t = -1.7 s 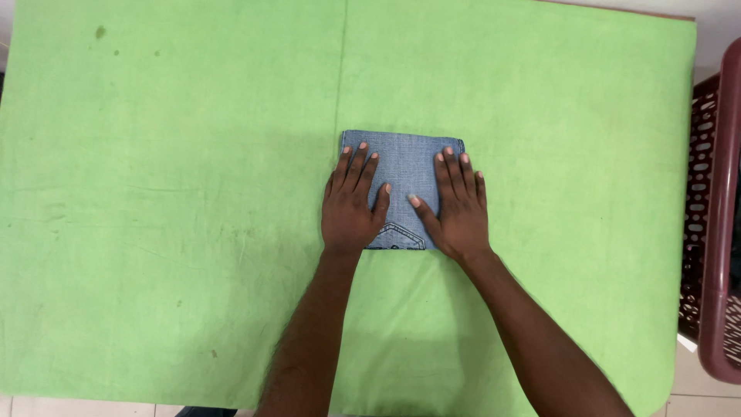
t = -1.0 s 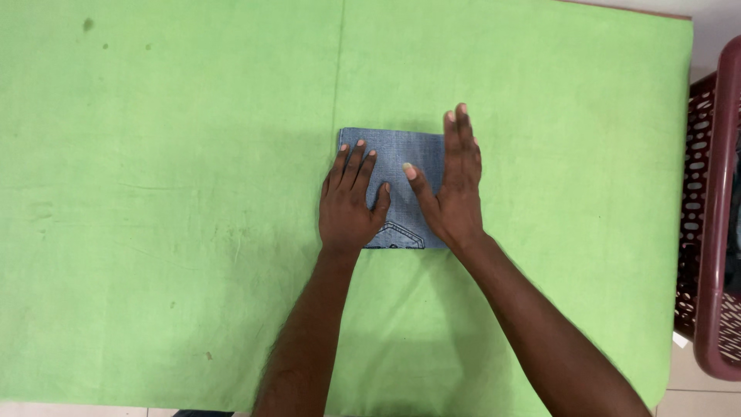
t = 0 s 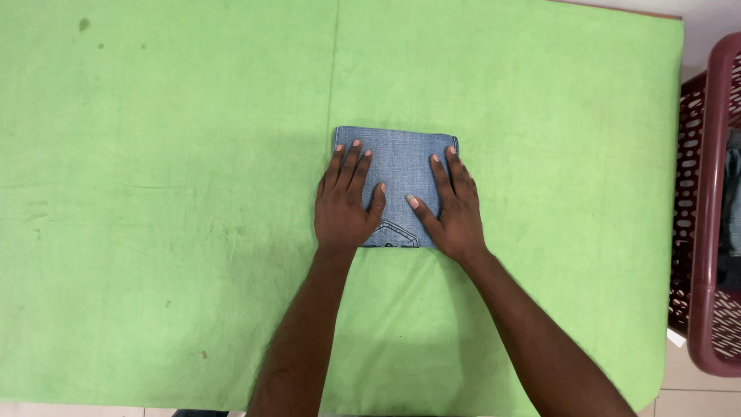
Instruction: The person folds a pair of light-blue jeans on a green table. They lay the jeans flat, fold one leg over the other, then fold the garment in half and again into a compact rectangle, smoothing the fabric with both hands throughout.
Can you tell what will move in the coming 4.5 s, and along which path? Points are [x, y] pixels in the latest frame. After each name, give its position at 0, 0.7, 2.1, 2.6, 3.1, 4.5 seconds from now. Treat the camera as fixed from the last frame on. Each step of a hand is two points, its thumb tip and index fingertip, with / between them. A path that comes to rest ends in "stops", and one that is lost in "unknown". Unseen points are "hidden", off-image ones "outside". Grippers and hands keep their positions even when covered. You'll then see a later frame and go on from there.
folded light-blue jeans: [395, 188] [395, 188] [374, 197] [365, 215] [389, 190] [384, 192]
left hand: [379, 183]/[367, 154] [378, 184]/[366, 154] [282, 267]/[292, 244] [309, 240]/[317, 210] [352, 223]/[330, 187] [358, 239]/[338, 200]
right hand: [412, 201]/[437, 157] [415, 244]/[447, 189] [397, 244]/[397, 208] [409, 225]/[403, 222] [433, 207]/[443, 187] [370, 239]/[366, 185]

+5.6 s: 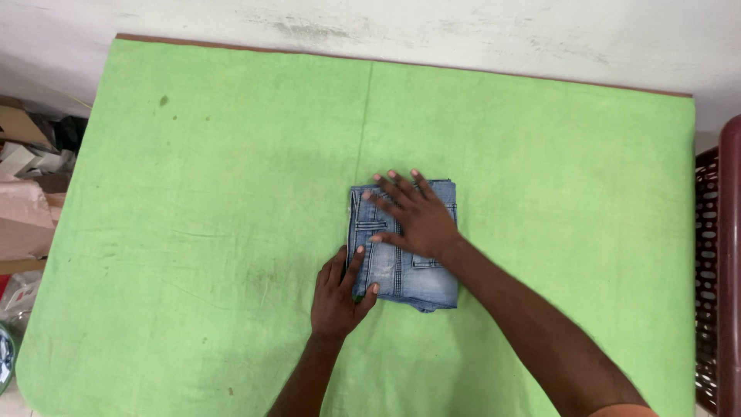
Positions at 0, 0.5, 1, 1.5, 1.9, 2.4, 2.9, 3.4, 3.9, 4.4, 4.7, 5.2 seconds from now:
folded light-blue jeans: [404, 244] [404, 244] [404, 244] [407, 244] [428, 271] [420, 310] [412, 259] [394, 256] [394, 256] [394, 256] [394, 256] [392, 262]
left hand: [377, 284]/[360, 248] [376, 285]/[355, 251] [377, 281]/[358, 247] [375, 279]/[356, 247] [367, 278]/[346, 248] [381, 308]/[373, 300] [360, 269]/[360, 245] [325, 280]/[347, 258] [407, 263]/[392, 220] [342, 251]/[332, 230] [350, 231]/[340, 234] [341, 223]/[339, 229]
right hand: [374, 239]/[373, 191] [351, 292]/[347, 236] [372, 273]/[352, 222] [411, 219]/[427, 183] [458, 254]/[468, 256] [454, 330]/[460, 317] [453, 292]/[460, 263] [463, 272]/[452, 249] [377, 252]/[400, 213] [436, 256]/[462, 231] [443, 239]/[454, 240] [452, 231]/[463, 229]

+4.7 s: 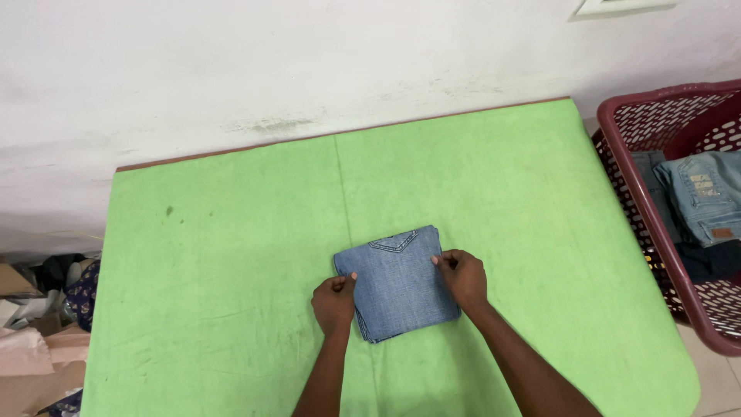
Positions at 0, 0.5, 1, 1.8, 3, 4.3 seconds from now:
folded light-blue jeans: [397, 283] [398, 287] [402, 290] [397, 288] [394, 233] [392, 273]
left hand: [353, 276]/[345, 282] [343, 271]/[343, 278] [351, 270]/[354, 273] [383, 274]/[375, 251] [352, 269]/[351, 246] [393, 310]/[380, 287]
right hand: [434, 259]/[443, 257] [439, 249]/[447, 246] [443, 245]/[436, 249] [391, 279]/[396, 242] [435, 244]/[428, 222] [410, 322]/[418, 288]

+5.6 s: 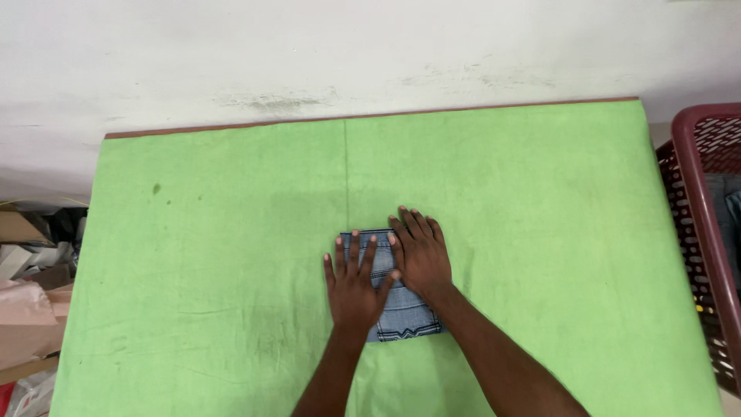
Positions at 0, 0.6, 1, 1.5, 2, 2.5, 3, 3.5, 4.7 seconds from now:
left hand: [393, 274]/[367, 240] [385, 277]/[376, 249] [379, 278]/[362, 251] stops
right hand: [394, 239]/[396, 220] [393, 238]/[395, 220] [396, 240]/[401, 215] [393, 247]/[391, 217] [430, 254]/[457, 207] [411, 260]/[445, 202] [394, 263]/[415, 221] [394, 262]/[409, 221] [406, 247]/[419, 220]

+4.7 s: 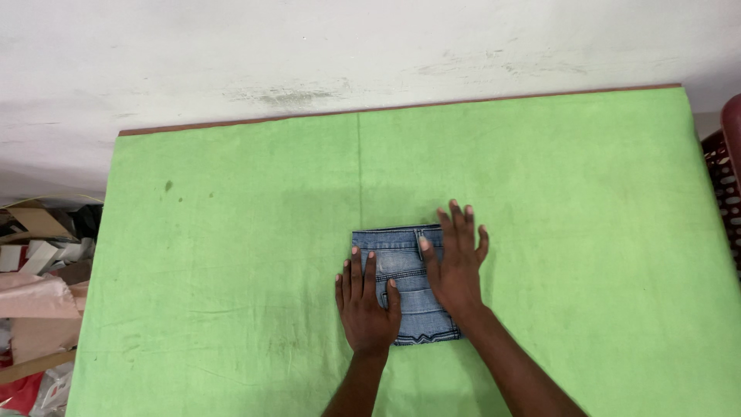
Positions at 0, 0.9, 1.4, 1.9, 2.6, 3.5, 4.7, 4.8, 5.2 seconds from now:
left hand: [388, 281]/[369, 253] [387, 278]/[369, 251] [386, 278]/[368, 251] [388, 278]/[369, 253] [387, 274]/[369, 248] [389, 264]/[383, 252] [403, 271]/[395, 241] [394, 271]/[382, 242] [360, 262]/[342, 237]
right hand: [420, 249]/[433, 220] [396, 294]/[402, 251] [435, 228]/[449, 187] [378, 311]/[382, 250] [439, 271]/[474, 242] [449, 274]/[455, 254] [406, 278]/[410, 245] [404, 276]/[418, 239] [466, 242]/[493, 209]

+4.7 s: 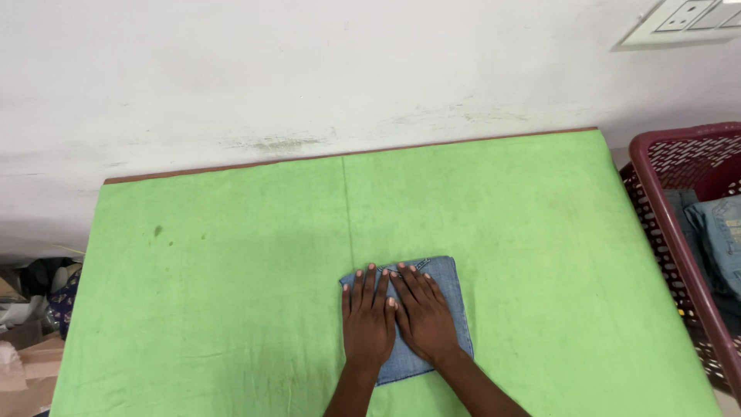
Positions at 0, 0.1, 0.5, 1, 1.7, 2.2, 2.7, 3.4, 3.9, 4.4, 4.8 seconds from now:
left hand: [391, 295]/[381, 268] [382, 296]/[369, 270] [350, 290]/[331, 268] [384, 327]/[373, 298] [379, 316]/[354, 293] [371, 331]/[348, 308] [373, 327]/[351, 305] [364, 321]/[340, 307] [359, 309]/[357, 312] [359, 283]/[352, 290] [355, 284]/[351, 289]
right hand: [394, 300]/[396, 270] [392, 299]/[402, 265] [444, 265]/[464, 236] [412, 318]/[430, 277] [384, 316]/[398, 278] [448, 273]/[455, 266] [451, 260]/[448, 263] [446, 294]/[453, 276] stops

